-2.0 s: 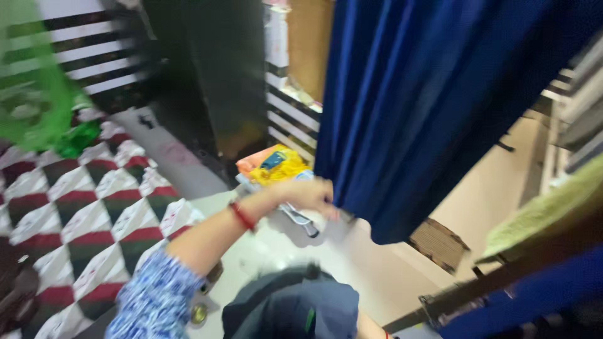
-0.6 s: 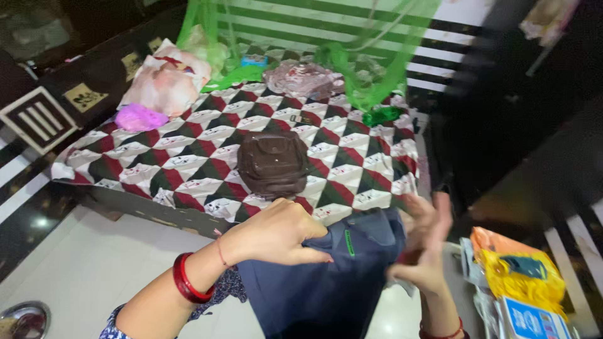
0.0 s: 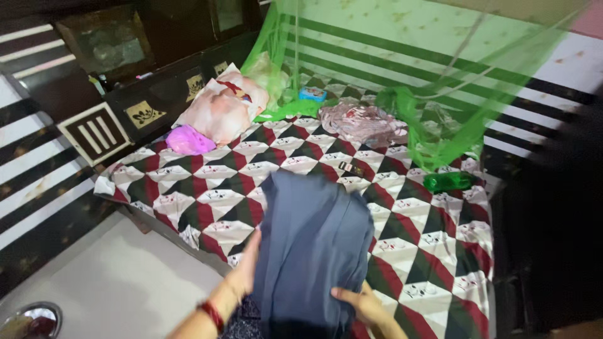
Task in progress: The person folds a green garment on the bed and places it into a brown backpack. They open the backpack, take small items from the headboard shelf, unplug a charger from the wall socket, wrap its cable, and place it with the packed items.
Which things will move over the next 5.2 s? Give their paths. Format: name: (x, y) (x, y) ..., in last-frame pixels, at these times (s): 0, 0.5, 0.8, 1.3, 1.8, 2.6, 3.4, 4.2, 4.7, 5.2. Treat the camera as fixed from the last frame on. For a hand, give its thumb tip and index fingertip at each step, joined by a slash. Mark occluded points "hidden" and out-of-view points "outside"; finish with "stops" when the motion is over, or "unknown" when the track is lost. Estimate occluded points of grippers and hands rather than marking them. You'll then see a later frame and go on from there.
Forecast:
dark blue-green garment: (313, 254) (299, 250) (300, 217) (306, 229) (317, 249) (349, 271) (300, 239) (311, 256) hidden hidden
brown backpack: (315, 215) (315, 215) (315, 215) (315, 215) (315, 215) (314, 211) (317, 191) (315, 197) (313, 204) (309, 196)
left hand: (258, 225)/(284, 228) (280, 223)/(278, 224) (283, 200)/(281, 193) (311, 222)/(319, 209) (318, 209)/(324, 205) (321, 209)/(320, 206) (318, 195)/(314, 187) (313, 228)/(316, 216) (305, 246)/(312, 233) (318, 245)/(320, 241)
right hand: (339, 293)/(338, 271) (323, 234)/(333, 225) (317, 223)/(325, 199) (316, 223)/(340, 201) (325, 253)/(335, 250) (358, 269)/(366, 271) (310, 216)/(307, 216) (323, 246)/(330, 254) (289, 256)/(291, 251) (334, 261)/(338, 258)

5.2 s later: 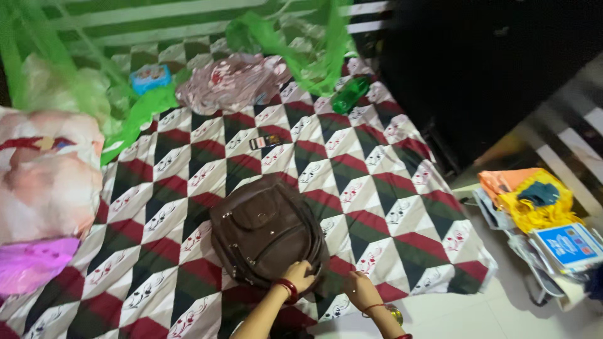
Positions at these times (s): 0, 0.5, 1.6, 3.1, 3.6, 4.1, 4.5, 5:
brown backpack: (268, 234) (255, 229) stops
left hand: (314, 276)/(311, 268) (428, 334)/(424, 321) outside unknown
right hand: (345, 284)/(345, 277) outside unknown

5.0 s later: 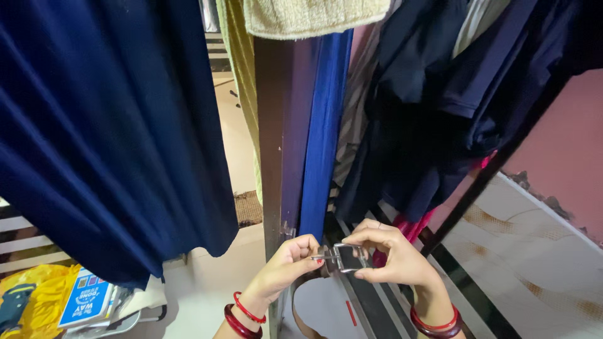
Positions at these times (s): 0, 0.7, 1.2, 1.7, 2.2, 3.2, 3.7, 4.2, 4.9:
dark brown belt with metal buckle: (332, 262) (269, 294) outside hidden hidden hidden hidden hidden hidden
left hand: (323, 260)/(318, 258) (269, 291)/(268, 302) outside unknown
right hand: (357, 277)/(344, 246) (284, 302)/(262, 281) outside outside unknown

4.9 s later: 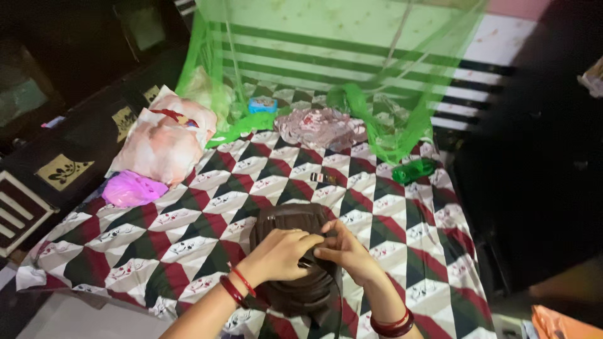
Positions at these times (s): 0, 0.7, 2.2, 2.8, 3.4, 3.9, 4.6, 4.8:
dark brown belt with metal buckle: (313, 252) (301, 229) (322, 229) (312, 226) (309, 224) (314, 241) (308, 224) (308, 223)
left hand: (307, 268)/(318, 241) (293, 208)/(296, 210) (320, 240)/(325, 223) (315, 219)/(316, 209) (300, 209)/(304, 207) (315, 267)/(305, 235) (320, 235)/(318, 219) (318, 231)/(317, 211)
right hand: (318, 251)/(322, 231) (311, 228)/(312, 212) (323, 240)/(326, 225) (319, 234)/(321, 219) (310, 240)/(315, 219) (315, 255)/(308, 235) (321, 236)/(320, 222) (322, 233)/(321, 220)

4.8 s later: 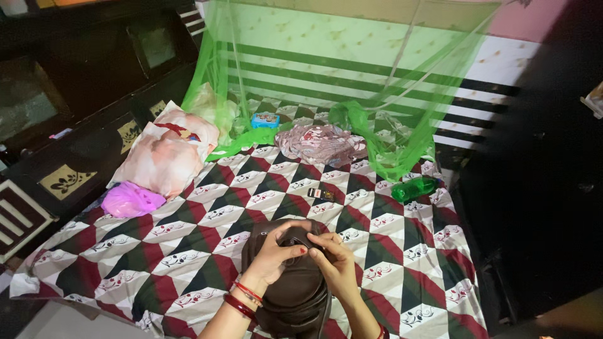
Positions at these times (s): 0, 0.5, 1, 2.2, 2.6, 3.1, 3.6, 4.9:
dark brown belt with metal buckle: (296, 241) (290, 234) (302, 237) (300, 240) (295, 237) (309, 236) (298, 232) (312, 235)
left hand: (305, 250)/(305, 229) (290, 223)/(292, 215) (301, 228)/(306, 219) (287, 213)/(297, 225) (275, 214)/(292, 225) (306, 217)/(305, 222) (280, 207)/(296, 222) (298, 210)/(308, 215)
right hand: (310, 252)/(309, 237) (303, 254)/(308, 241) (306, 252)/(318, 242) (302, 250)/(311, 227) (299, 251)/(307, 229) (307, 246)/(310, 229) (300, 247)/(304, 231) (322, 239)/(324, 223)

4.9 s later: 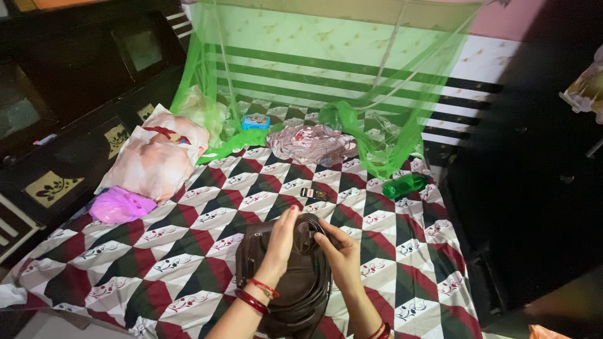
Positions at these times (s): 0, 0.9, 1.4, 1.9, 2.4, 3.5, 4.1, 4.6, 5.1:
dark brown belt with metal buckle: (307, 234) (292, 228) (290, 232) (304, 237) (295, 235) (301, 239) (291, 234) (293, 233) (305, 234)
left hand: (293, 209)/(303, 213) (277, 204)/(285, 210) (272, 210)/(283, 214) (308, 219)/(297, 226) (284, 204)/(288, 222) (295, 213)/(296, 223) (277, 206)/(284, 216) (273, 215)/(284, 217) (300, 211)/(295, 223)
right hand: (317, 238)/(319, 221) (301, 236)/(303, 222) (298, 243)/(304, 227) (303, 246)/(304, 233) (304, 238)/(305, 224) (303, 246)/(304, 229) stops

